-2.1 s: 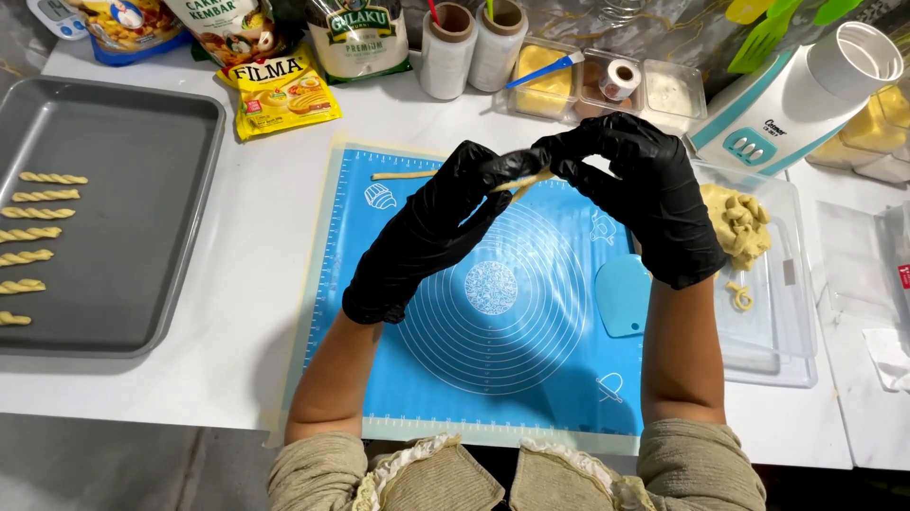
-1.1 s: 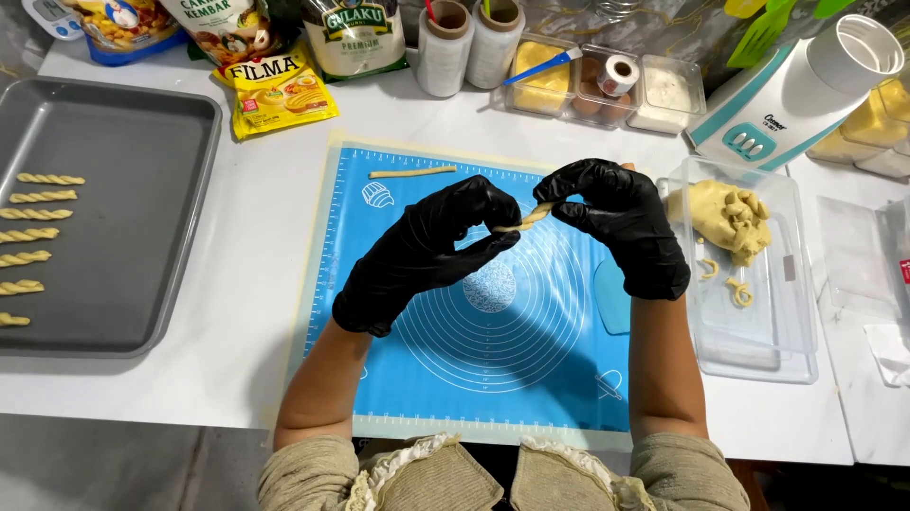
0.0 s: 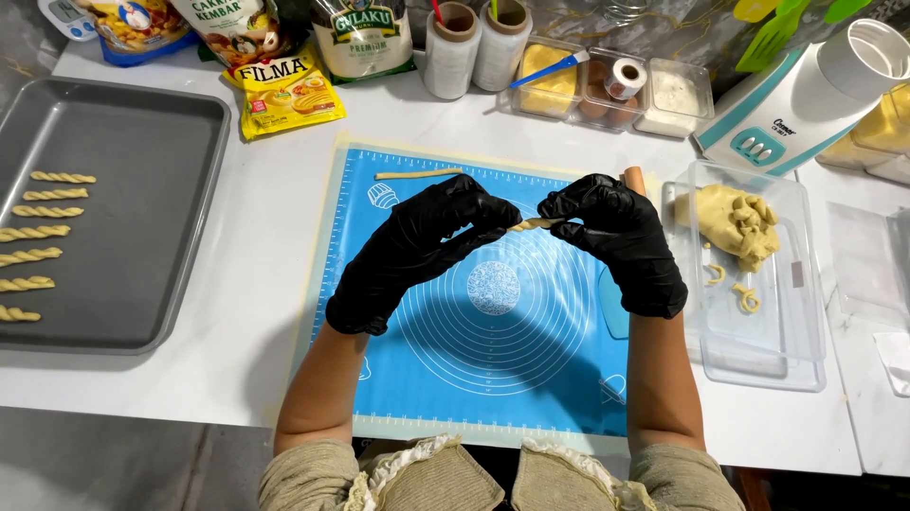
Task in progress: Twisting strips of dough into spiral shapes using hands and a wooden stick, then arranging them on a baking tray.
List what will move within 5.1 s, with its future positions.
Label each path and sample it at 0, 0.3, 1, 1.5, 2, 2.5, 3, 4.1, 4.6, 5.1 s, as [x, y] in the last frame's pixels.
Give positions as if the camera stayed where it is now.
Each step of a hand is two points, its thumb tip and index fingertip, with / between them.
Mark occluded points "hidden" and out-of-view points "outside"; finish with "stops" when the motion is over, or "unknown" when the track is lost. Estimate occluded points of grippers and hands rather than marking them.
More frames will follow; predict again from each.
pale dough strip: [533, 224] [528, 226] [518, 224] [424, 218] [153, 205] [79, 156] [74, 156] [81, 158] stops
left hand: [505, 236]/[520, 214] [504, 239]/[503, 227] [495, 235]/[502, 219] [388, 222]/[401, 203] [135, 210]/[131, 197] [57, 150]/[62, 147] [39, 139]/[36, 140] [32, 137]/[36, 133] [16, 135]/[7, 111] [326, 157]/[331, 133]
right hand: [542, 230]/[560, 208] [544, 235]/[557, 209] [531, 229]/[546, 206] [446, 230]/[455, 215] [170, 211]/[147, 191] [90, 164]/[90, 152] [90, 159]/[95, 144] [102, 159]/[91, 153] [359, 124]/[334, 101] [580, 204]/[558, 201]

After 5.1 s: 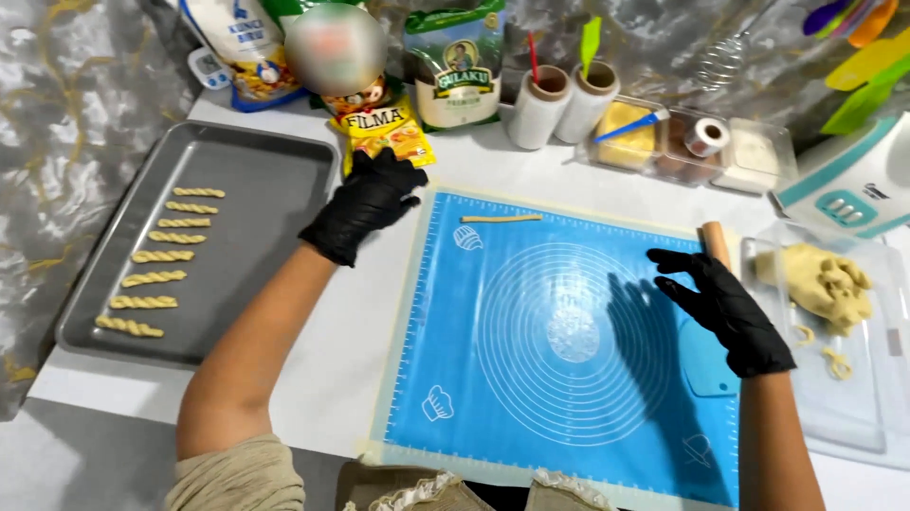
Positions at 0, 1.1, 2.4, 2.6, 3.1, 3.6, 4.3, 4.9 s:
pale dough strip: [502, 219] [573, 273] hidden hidden [580, 304] [573, 311] [570, 330] [564, 330]
left hand: [412, 202]/[419, 181] [536, 277]/[538, 269] [596, 287]/[575, 246] [592, 312]/[578, 266] [587, 354]/[581, 287] [585, 328]/[577, 273] [583, 395]/[566, 321] [563, 361]/[554, 307]
right hand: [673, 263]/[648, 259] [606, 273]/[612, 267] [552, 346]/[567, 271] [557, 354]/[570, 284] [569, 367]/[591, 290] [558, 350]/[579, 282] [569, 387]/[577, 319] [578, 386]/[579, 326]

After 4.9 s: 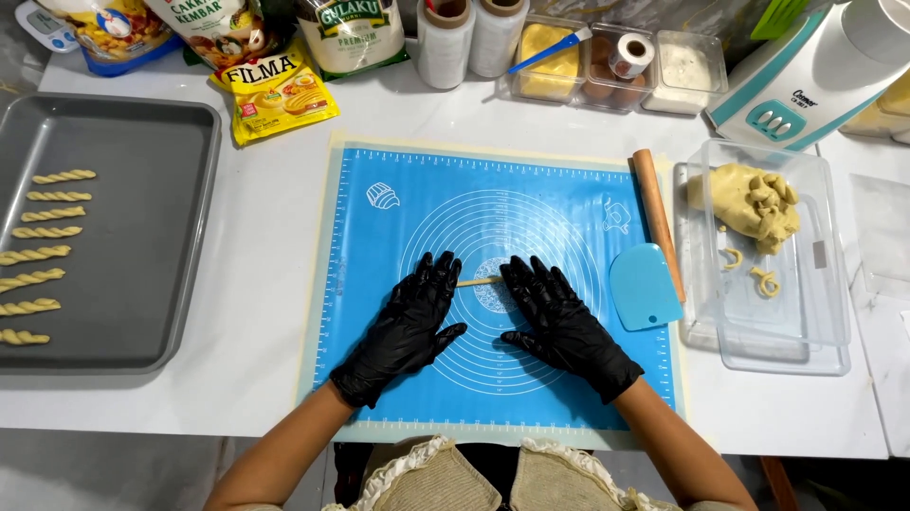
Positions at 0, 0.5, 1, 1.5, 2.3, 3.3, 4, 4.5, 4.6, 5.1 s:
pale dough strip: [481, 281] [493, 278] [502, 212] [496, 211] [497, 230] [492, 242] [489, 256] [478, 264] [480, 267] [499, 266]
left hand: [471, 315]/[459, 259] [445, 285]/[449, 276] [462, 218]/[456, 207] [482, 233]/[465, 173] [476, 270]/[465, 210] [492, 285]/[479, 220] [499, 299]/[485, 232] [481, 293]/[470, 234] [478, 295]/[469, 237] [449, 271]/[458, 264]
right hand: [499, 336]/[497, 274] [540, 276]/[533, 265] [541, 223]/[536, 208] [509, 255]/[527, 197] [513, 288]/[529, 224] [494, 306]/[501, 235] [485, 324]/[490, 255] [485, 327]/[488, 259] [486, 330]/[489, 262] [543, 266]/[536, 254]

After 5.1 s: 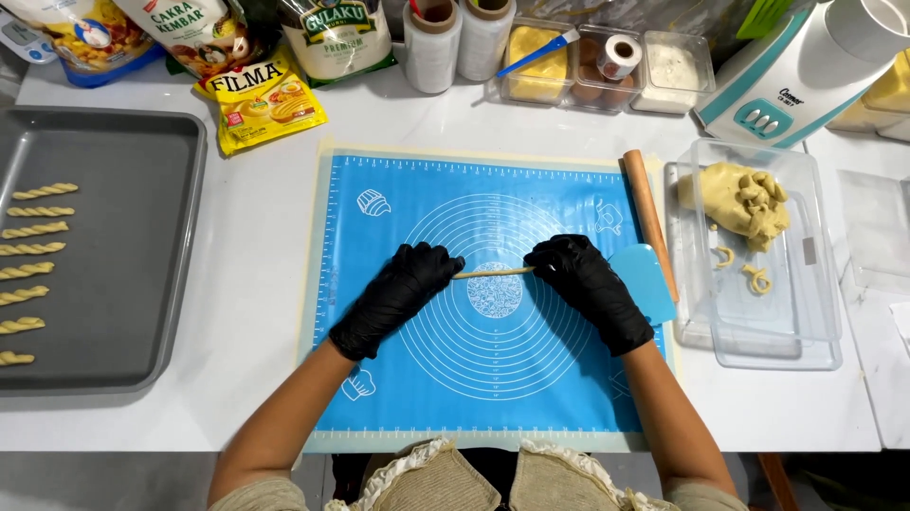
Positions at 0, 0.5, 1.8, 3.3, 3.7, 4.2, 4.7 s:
pale dough strip: [493, 273] [499, 226] [500, 263] [497, 265] [498, 262] [491, 261] [485, 265]
left hand: [443, 280]/[451, 271] [463, 231]/[456, 205] [483, 300]/[482, 248] [448, 288]/[471, 264] [484, 319]/[466, 255] [475, 357]/[473, 301] [476, 349]/[488, 303]
right hand: [537, 272]/[529, 260] [527, 237]/[528, 199] [515, 321]/[513, 260] [542, 264]/[539, 235] [526, 296]/[524, 249] [515, 273]/[513, 219] [506, 253]/[491, 214]

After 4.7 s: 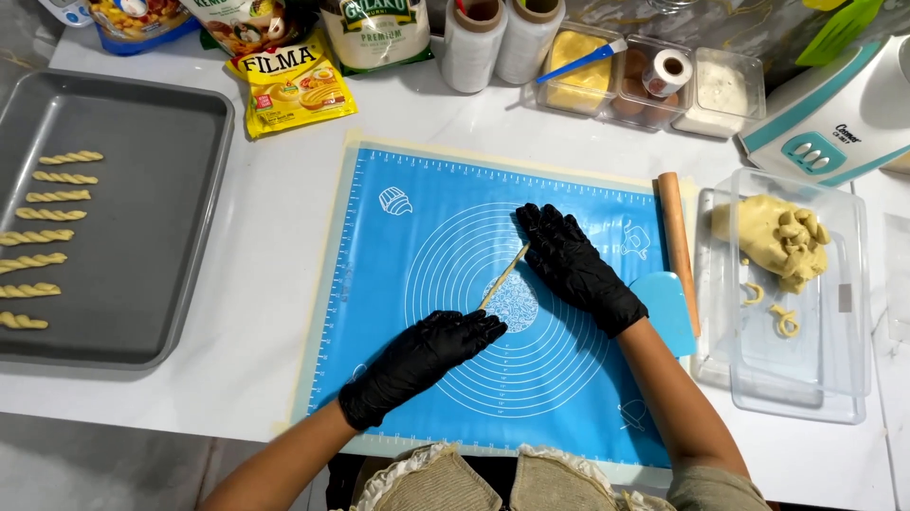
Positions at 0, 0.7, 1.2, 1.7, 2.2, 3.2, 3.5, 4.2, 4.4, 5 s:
left hand: [486, 364]/[504, 318] [484, 336]/[504, 294] [473, 361]/[492, 322] [489, 355]/[508, 329] [460, 302]/[480, 318] [432, 272]/[448, 276] [431, 282]/[447, 290] [421, 298]/[432, 310] [425, 276]/[434, 289] [456, 305]/[450, 299]
right hand: [525, 266]/[515, 224] [535, 246]/[528, 234] [531, 273]/[519, 226] [520, 248]/[499, 216] [519, 227]/[501, 220] [554, 330]/[551, 298] [535, 340]/[548, 286] [536, 298]/[540, 248] [552, 287]/[535, 250] [557, 262]/[549, 247]

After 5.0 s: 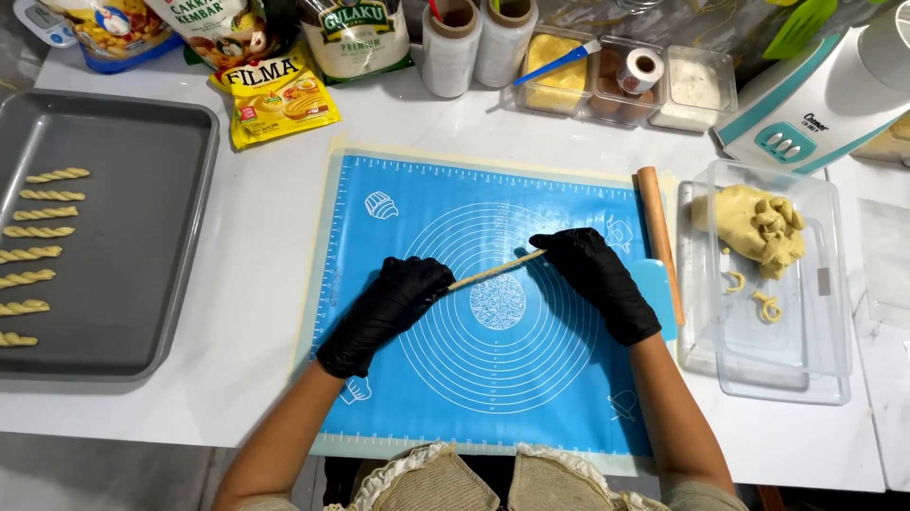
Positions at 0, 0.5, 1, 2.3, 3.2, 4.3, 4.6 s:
pale dough strip: [498, 270] [501, 263] [503, 259] [503, 236] [523, 220] [520, 236] [514, 233]
left hand: [442, 302]/[436, 297] [427, 283]/[432, 251] [419, 251]/[420, 236] [526, 285]/[498, 152] [501, 243]/[491, 211] [485, 260]/[509, 244] [483, 259]/[493, 230]
right hand: [540, 256]/[530, 241] [568, 281]/[571, 253] [585, 262]/[587, 245] [524, 223]/[522, 198] [533, 204]/[540, 202] [525, 230]/[543, 212] [521, 237]/[552, 213]

